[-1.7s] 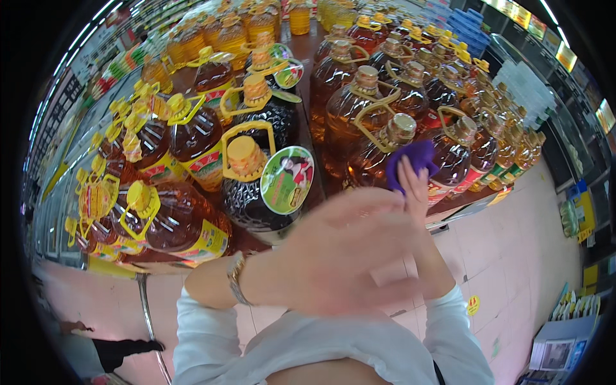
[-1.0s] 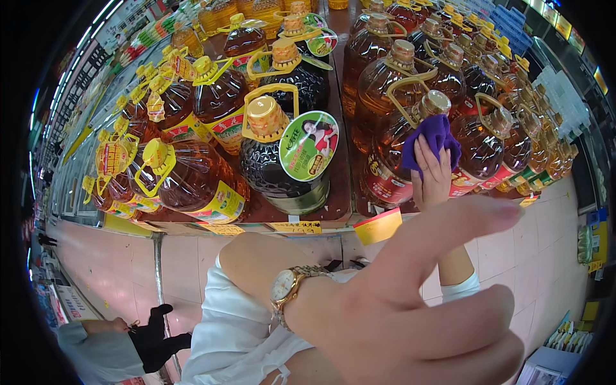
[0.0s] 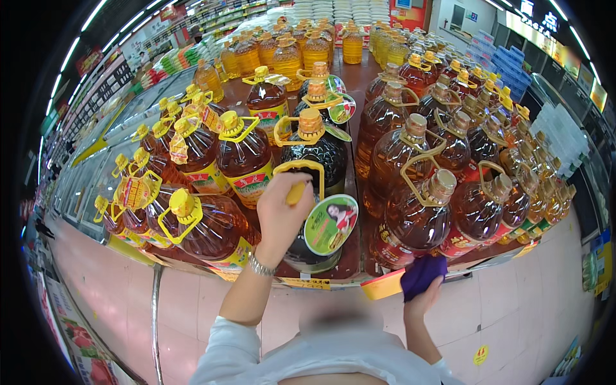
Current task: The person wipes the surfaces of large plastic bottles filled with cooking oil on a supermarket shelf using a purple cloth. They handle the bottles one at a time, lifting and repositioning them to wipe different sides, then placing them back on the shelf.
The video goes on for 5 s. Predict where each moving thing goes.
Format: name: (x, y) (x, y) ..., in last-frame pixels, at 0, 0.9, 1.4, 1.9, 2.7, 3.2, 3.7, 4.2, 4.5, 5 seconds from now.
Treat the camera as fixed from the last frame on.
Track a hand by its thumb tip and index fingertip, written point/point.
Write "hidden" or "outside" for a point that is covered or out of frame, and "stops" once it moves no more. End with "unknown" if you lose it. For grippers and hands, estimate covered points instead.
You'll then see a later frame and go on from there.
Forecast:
purple cloth: (423, 275) (256, 273) (353, 275) (320, 260) (233, 190) (205, 246) (274, 265) (284, 273) (255, 268) (216, 236)
dark oil bottle with green tag: (310, 229) (304, 301) (304, 232) (311, 222) (301, 226) stops
amber oil bottle with yellow cap: (212, 229) (212, 229) (212, 229) (212, 229) (205, 242) (219, 284) (212, 245) (220, 234) stops
left hand: (308, 188)/(306, 179) (317, 357)/(311, 354) (312, 231)/(313, 222) (314, 176)/(313, 173) (200, 207)/(198, 193) (210, 326)/(209, 327) (207, 223)/(208, 198) (219, 195)/(232, 177) (223, 193)/(235, 176) (224, 197)/(235, 179)
right hand: (442, 277)/(435, 262) (268, 262)/(272, 266) (349, 271)/(343, 262) (304, 278)/(306, 261) (234, 209)/(240, 198) (217, 244)/(216, 241) (269, 268)/(278, 259) (285, 270)/(285, 250) (263, 259)/(263, 252) (221, 251)/(212, 244)

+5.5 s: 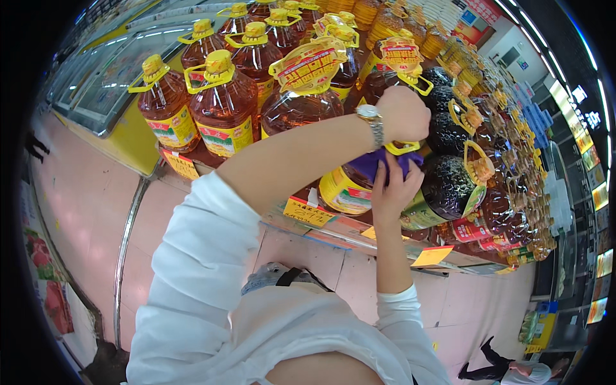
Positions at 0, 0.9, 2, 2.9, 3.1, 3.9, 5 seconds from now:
purple cloth: (385, 165) (367, 200) (374, 218) (344, 151) (302, 150) (282, 128) (276, 136)
amber oil bottle with yellow cap: (369, 171) (377, 184) (375, 154) stops
amber oil bottle with promotional tag: (298, 116) (298, 116) (298, 116) (284, 125) (270, 163) (272, 170) (309, 125)
left hand: (423, 126)/(409, 121) (425, 141)/(414, 136) (332, 47)/(350, 19) (280, 149)/(306, 138) (254, 227)/(266, 226) (256, 239)/(268, 238) (343, 90)/(345, 67)
right hand: (376, 165)/(381, 153) (362, 208)/(366, 206) (375, 216)/(378, 212) (340, 151)/(351, 146) (298, 154)/(300, 140) (284, 144)/(279, 135) (262, 156)/(265, 135)

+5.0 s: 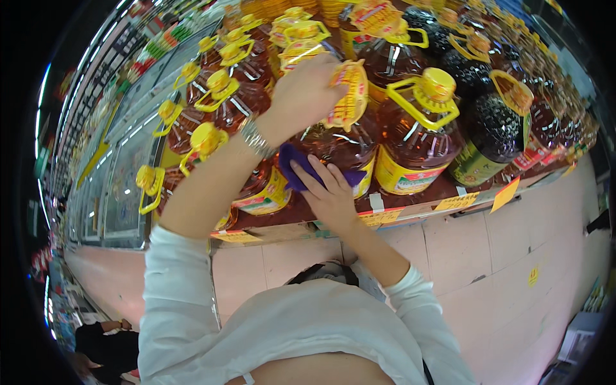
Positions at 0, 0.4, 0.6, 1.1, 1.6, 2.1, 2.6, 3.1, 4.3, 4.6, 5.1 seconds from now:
purple cloth: (310, 169) (325, 145) (352, 137) (303, 176) (338, 220) (266, 176) (268, 184) (300, 160) (260, 205) (248, 204) (284, 242)
amber oil bottle with promotional tag: (337, 144) (323, 158) (341, 157) (343, 152) (321, 143) stops
amber oil bottle with yellow cap: (245, 181) (245, 181) (245, 181) (245, 181) (245, 181) (238, 197) (247, 227) (253, 184) (274, 145) (284, 145) (259, 177)
left hand: (350, 90)/(335, 64) (360, 93)/(344, 88) (379, 90)/(367, 88) (369, 98)/(352, 87) (293, 116)/(308, 59) (229, 204)/(213, 185) (235, 273)/(223, 268) (233, 161)/(227, 147) (273, 123)/(272, 119) (287, 121)/(286, 117) (262, 133)/(256, 122)
right hand: (308, 195)/(298, 175) (299, 154)/(291, 138) (294, 127)/(294, 111) (293, 135)/(291, 121) (354, 231)/(329, 225) (265, 174)/(265, 160) (245, 180)/(247, 180) (297, 156)/(294, 143) (243, 174)/(246, 161) (249, 203)/(245, 186) (275, 227)/(272, 218)

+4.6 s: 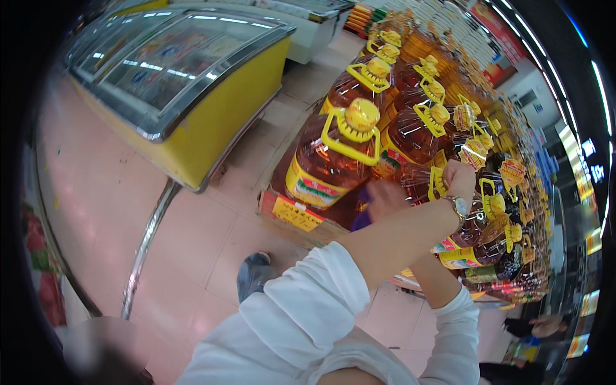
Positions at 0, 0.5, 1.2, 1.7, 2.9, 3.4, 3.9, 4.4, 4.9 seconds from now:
purple cloth: (363, 208) (359, 255) (398, 175) hidden (333, 162) (333, 172) (345, 190) (303, 200) (278, 179)
amber oil bottle with yellow cap: (424, 191) (422, 210) (416, 203) stops
amber oil bottle with yellow cap: (330, 162) (330, 162) (329, 159) (333, 161) (284, 171) (278, 170) (316, 157) (331, 155) (330, 157)
left hand: (445, 183)/(447, 179) (462, 195)/(452, 177) (321, 143)/(330, 134) (353, 164)/(394, 138) (246, 196)/(272, 183) (227, 192)/(231, 183) (283, 153)/(312, 139) (322, 130)/(359, 132) (325, 131)/(364, 133)
right hand: (369, 209)/(372, 191) (359, 238)/(355, 228) (392, 170)/(405, 152) (390, 170)/(394, 159) (326, 177)/(324, 162) (335, 171)/(328, 174) (340, 191)/(340, 184) (283, 197)/(283, 174) (261, 183)/(263, 174)

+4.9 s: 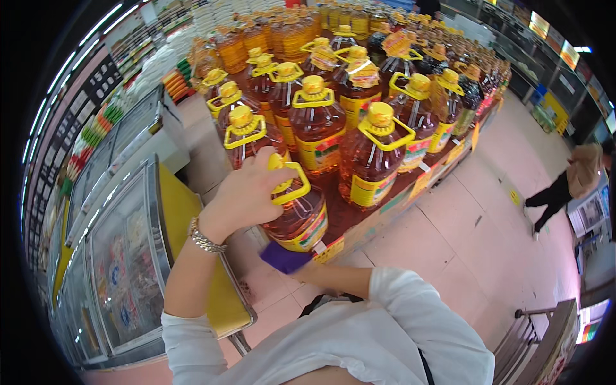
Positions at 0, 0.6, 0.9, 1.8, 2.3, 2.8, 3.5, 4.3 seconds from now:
purple cloth: (285, 257) (339, 202) (330, 257) (204, 174) (255, 117) (240, 122) (261, 146) (277, 166)
amber oil bottle with yellow cap: (252, 144) (252, 144) (252, 144) (252, 144) (252, 144) (252, 144) (239, 150) (227, 159)
left hand: (272, 209)/(291, 176) (278, 205)/(298, 170) (282, 287)/(265, 253) (220, 173)/(217, 156) (255, 140)/(263, 125) (227, 144)/(238, 130) (238, 135)/(240, 128) (201, 148)/(207, 140)
right hand: (281, 274)/(273, 267) (331, 209)/(328, 204) (324, 265)/(327, 254) (323, 274)/(317, 265) (286, 262)/(287, 248) (219, 180)/(214, 161) (244, 159)/(257, 142) (279, 164)/(280, 168)

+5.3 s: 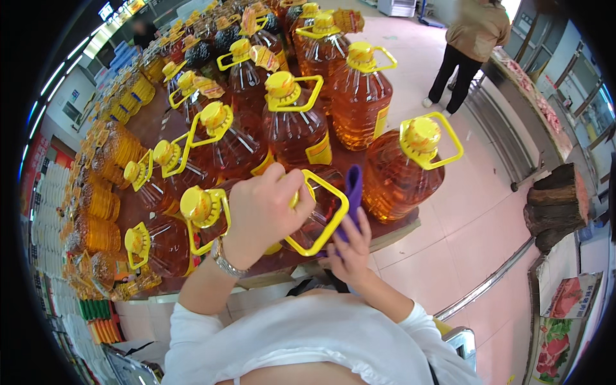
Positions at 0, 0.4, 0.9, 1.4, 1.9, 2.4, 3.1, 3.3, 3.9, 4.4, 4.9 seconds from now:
purple cloth: (350, 200) (332, 240) (357, 256) (360, 255) (249, 233) (234, 215) (229, 251) (252, 257) (188, 207) (209, 226) (191, 284)
amber oil bottle with yellow cap: (313, 212) (330, 198) (318, 202) stops
amber oil bottle with yellow cap: (219, 214) (219, 214) (219, 214) (234, 228) (236, 269) (234, 266) (237, 226) (236, 228) (217, 230) (230, 225) (199, 231)
left hand: (302, 186)/(294, 189) (337, 162)/(318, 165) (271, 233)/(264, 208) (217, 206)/(200, 184) (233, 303)/(218, 292) (234, 300)/(221, 290) (227, 189)/(220, 189) (228, 194)/(224, 187) (210, 221)/(198, 198) (217, 236)/(216, 210) (185, 288)/(175, 265)
right hand: (327, 243)/(327, 232) (310, 259)/(297, 249) (355, 257)/(348, 248) (360, 261)/(354, 258) (244, 227)/(238, 217) (240, 213)/(238, 211) (249, 259)/(236, 248) (280, 266)/(270, 259) (225, 237)/(206, 218) (244, 211)/(228, 184) (203, 290)/(179, 278)

